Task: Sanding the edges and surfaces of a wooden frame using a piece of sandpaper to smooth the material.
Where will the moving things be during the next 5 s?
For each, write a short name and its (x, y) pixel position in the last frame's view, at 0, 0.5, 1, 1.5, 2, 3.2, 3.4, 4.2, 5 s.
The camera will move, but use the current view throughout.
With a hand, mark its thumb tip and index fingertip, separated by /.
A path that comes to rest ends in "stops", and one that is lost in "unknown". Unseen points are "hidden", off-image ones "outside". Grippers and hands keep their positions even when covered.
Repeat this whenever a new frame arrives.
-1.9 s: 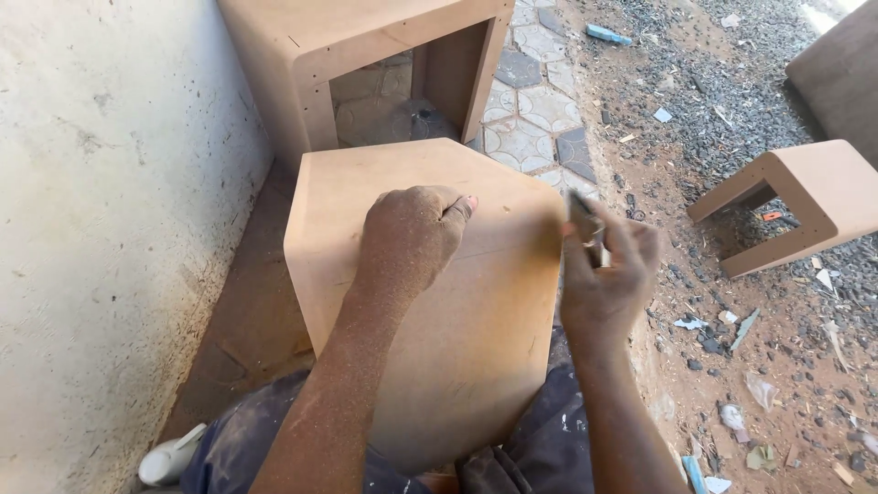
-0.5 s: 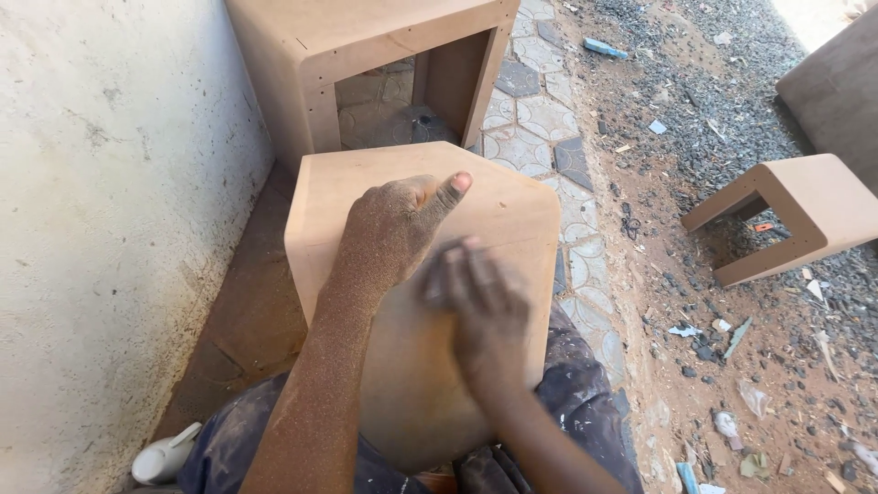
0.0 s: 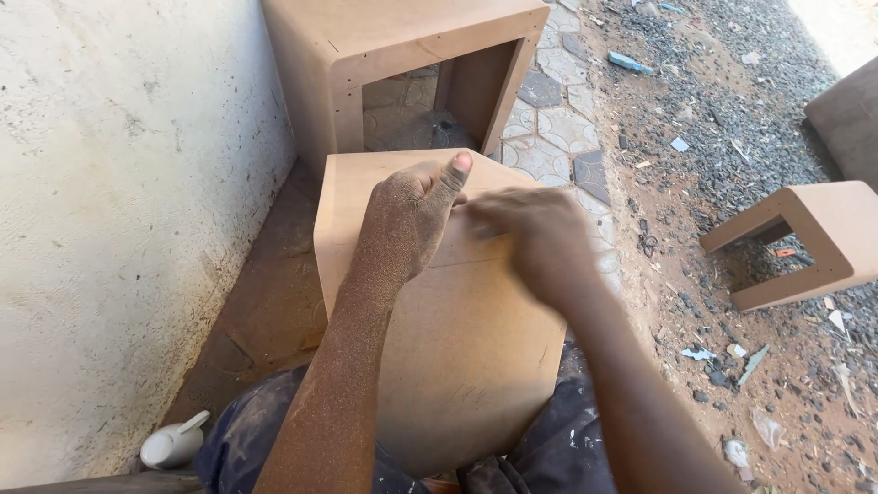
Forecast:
wooden stool frame: (446, 295) (442, 292) (439, 291) (446, 287) (450, 285) (444, 288) (450, 287) (450, 284) (465, 312)
folded sandpaper: (480, 220) (605, 209) (444, 241) (387, 254) (525, 230) (371, 260) (413, 299) (381, 234) hidden
left hand: (465, 147)/(463, 202) (335, 150)/(360, 178) (311, 151)/(374, 186) (332, 185)/(346, 198) (321, 184)/(345, 211) (323, 179)/(346, 205) (313, 192)/(347, 208) (332, 186)/(371, 228) (352, 187)/(381, 216)
right hand: (526, 219)/(467, 206) (535, 239)/(493, 207) (432, 276)/(433, 218) (372, 284)/(394, 210) (560, 259)/(536, 204) (404, 303)/(363, 240) (428, 335)/(407, 281) (366, 230)/(390, 196) (356, 213)/(380, 215)

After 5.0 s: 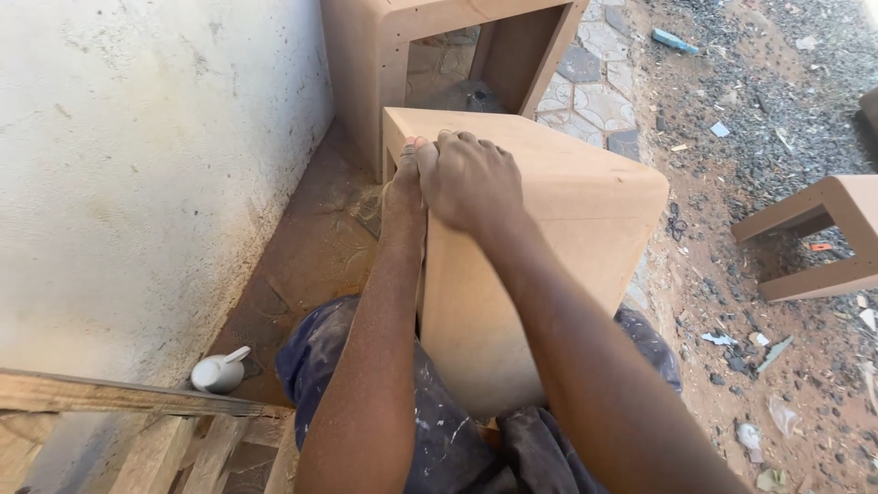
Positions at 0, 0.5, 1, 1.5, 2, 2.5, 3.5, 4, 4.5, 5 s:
wooden stool frame: (514, 254) (515, 244) (528, 239) (520, 240) (531, 240) (530, 244) (527, 244) (530, 242) stops
folded sandpaper: hidden hidden hidden hidden hidden hidden hidden (440, 197) (418, 246) (416, 178)
left hand: (421, 122)/(436, 161) (422, 131)/(444, 176) (450, 138)/(469, 176) (453, 161)/(468, 188) (453, 161)/(476, 185) (456, 203)/(459, 197) (449, 151)/(476, 177) (447, 187)/(452, 191) (441, 147)/(460, 169) (432, 142)/(454, 167)
right hand: (422, 149)/(438, 158) (440, 264)/(464, 206) (427, 166)/(420, 125) (444, 240)/(424, 190) (451, 282)/(421, 240) (440, 167)/(422, 166) (430, 301)/(412, 251) (445, 160)/(435, 166) (413, 286)/(406, 232) (406, 148)/(432, 167)

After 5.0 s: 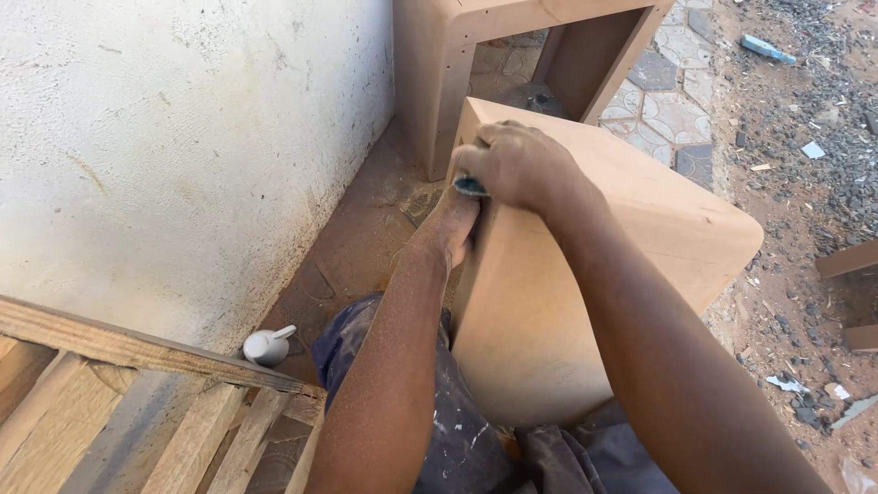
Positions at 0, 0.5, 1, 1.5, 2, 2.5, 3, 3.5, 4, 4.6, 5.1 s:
wooden stool frame: (583, 254) (574, 254) (551, 262) (559, 258) (558, 268) (564, 276) (565, 275) (572, 272) (559, 263) (542, 262) (549, 258)
folded sandpaper: (469, 184) (465, 248) (486, 238) (487, 262) (599, 270) (631, 254) (718, 234) (464, 210) (665, 156) (636, 160) (475, 187)
left hand: (489, 148)/(509, 174) (463, 147)/(502, 164) (451, 139)/(458, 155) (466, 162)/(457, 159) (559, 245)/(574, 179) (570, 207)/(547, 152) (486, 154)/(467, 155) (433, 163)/(461, 163) (405, 137)/(442, 166) (373, 136)/(423, 136) (406, 134)/(431, 136)
right hand: (462, 153)/(486, 174) (447, 266)/(466, 206) (461, 262)/(478, 196) (462, 287)/(483, 228) (572, 280)/(626, 232) (597, 254)/(706, 208) (702, 244)/(750, 218) (463, 235)/(464, 193) (676, 165)/(663, 134) (625, 180)/(628, 134) (516, 243)/(469, 172)

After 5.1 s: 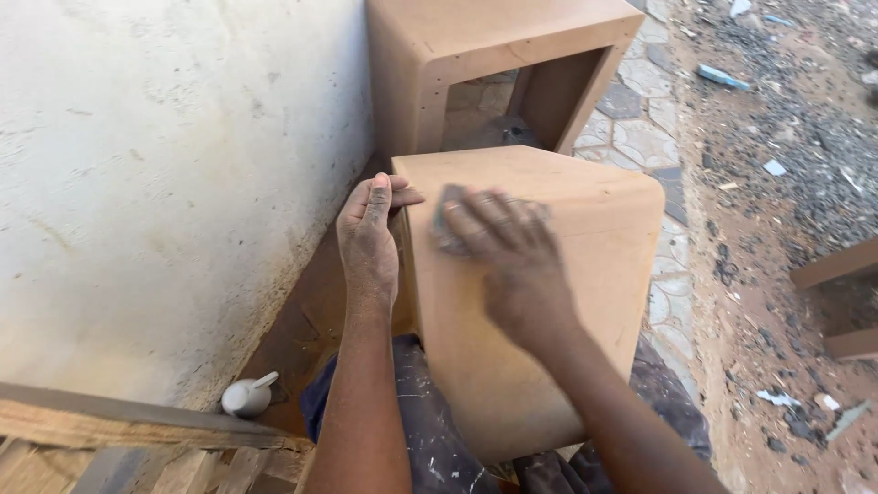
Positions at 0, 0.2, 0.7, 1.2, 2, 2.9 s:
wooden stool frame: (528, 288) (535, 287) (552, 288) (546, 290) (553, 296) (531, 289)
folded sandpaper: (453, 222) (634, 193) (454, 225) (473, 209) (491, 241) (671, 265)
left hand: (383, 176)/(407, 176) (428, 181)/(434, 199) (421, 192)/(436, 175) (321, 219)/(395, 171) (435, 184)/(450, 196) (619, 187)/(605, 192)
right hand: (496, 274)/(446, 208) (670, 239)/(641, 177) (498, 260)/(444, 212) (501, 229)/(460, 201) (495, 292)/(472, 237) (651, 266)/(682, 234)

